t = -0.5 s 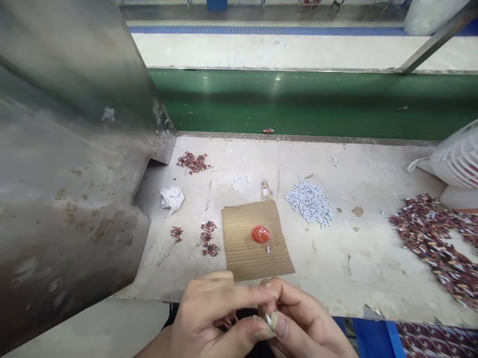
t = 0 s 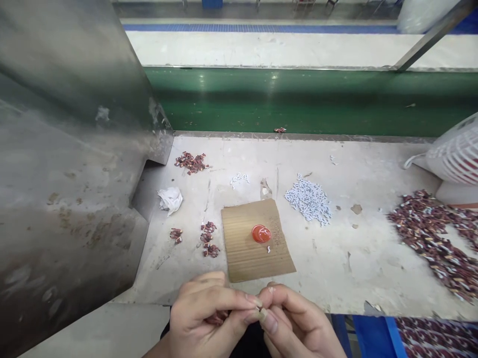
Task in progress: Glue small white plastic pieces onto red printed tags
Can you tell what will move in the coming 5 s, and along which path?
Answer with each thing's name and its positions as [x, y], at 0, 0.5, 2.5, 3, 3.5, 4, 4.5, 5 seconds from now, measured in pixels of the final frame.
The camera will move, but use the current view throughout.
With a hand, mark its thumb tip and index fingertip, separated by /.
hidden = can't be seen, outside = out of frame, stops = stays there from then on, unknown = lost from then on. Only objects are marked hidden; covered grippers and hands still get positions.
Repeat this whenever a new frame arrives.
red printed tag: [217, 318] [215, 305] [243, 315] [251, 318] [256, 227] [256, 168] [256, 125] [256, 125]
red printed tag: [176, 236] [176, 236] [176, 236] [176, 236] [176, 236] [176, 236] [176, 236] [186, 238]
small white plastic piece: [261, 309] [253, 293] hidden hidden hidden hidden hidden hidden
left hand: [259, 312]/[261, 309] [242, 300]/[243, 298] [261, 331]/[248, 315] [267, 336]/[262, 322] [267, 224]/[266, 218] [247, 121]/[242, 121] [178, 224]/[185, 218] [180, 243]/[187, 235]

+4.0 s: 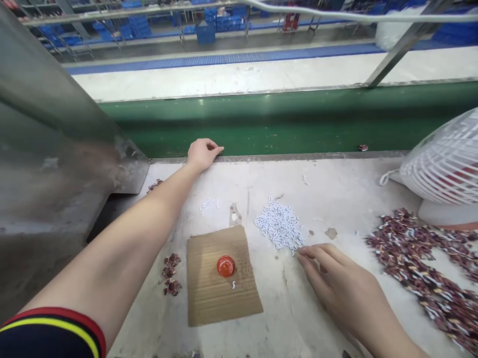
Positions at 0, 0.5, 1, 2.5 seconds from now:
red printed tag: [199, 206] [204, 161] stops
red printed tag: [133, 273] [133, 273] [149, 274] [154, 356]
small white plastic piece: hidden hidden [288, 292] [214, 354]
left hand: [220, 147]/[216, 146] [128, 264]/[138, 256] [139, 281]/[152, 270] outside/[173, 337]

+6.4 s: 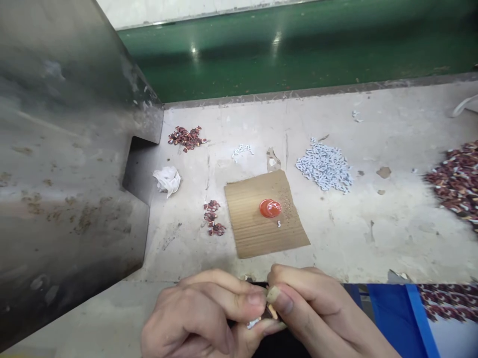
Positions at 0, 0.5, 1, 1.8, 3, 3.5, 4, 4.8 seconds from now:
red printed tag: [267, 311] [300, 344] [282, 284] [409, 43] stops
red printed tag: [217, 229] [217, 229] [217, 229] [217, 229] hidden hidden [227, 284] [204, 240]
small white plastic piece: hidden [311, 340] [286, 282] hidden hidden hidden hidden hidden
small white plastic piece: hidden hidden hidden hidden [358, 301] [311, 291] [275, 282] [288, 218]

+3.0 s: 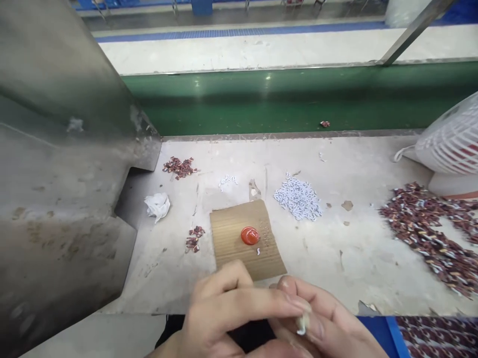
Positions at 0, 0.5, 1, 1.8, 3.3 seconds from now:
red printed tag: hidden hidden [187, 306] [181, 264] [185, 278]
small white plastic piece: [302, 327] [268, 318] [240, 310] [267, 246] hidden
left hand: outside/[310, 306] [255, 351]/[262, 333] [231, 321]/[238, 305] [194, 275]/[196, 266] [233, 315]/[222, 294]

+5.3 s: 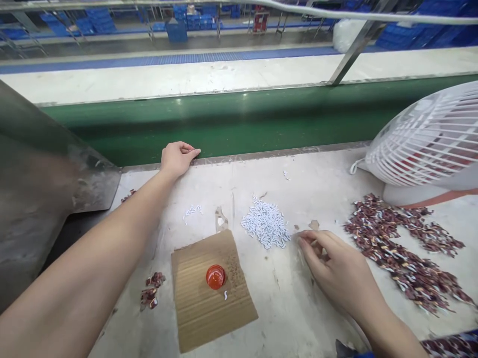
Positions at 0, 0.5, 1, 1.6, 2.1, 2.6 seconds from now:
red printed tag: [149, 297] [149, 297] hidden hidden outside hidden
small white plastic piece: hidden hidden [299, 259] outside outside outside
left hand: [198, 148]/[193, 150] [137, 272]/[142, 271] [138, 316]/[152, 299] [128, 356]/outside outside outside

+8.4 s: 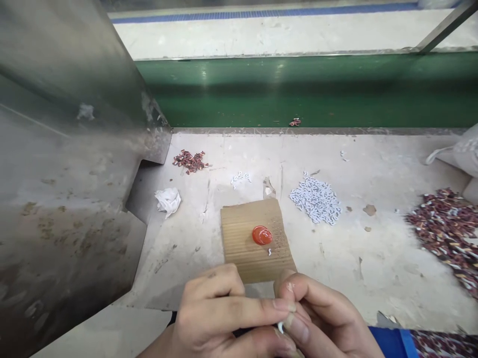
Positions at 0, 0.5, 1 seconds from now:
left hand: [292, 347]/[286, 307] [273, 349]/[261, 324] [257, 326]/[252, 302]

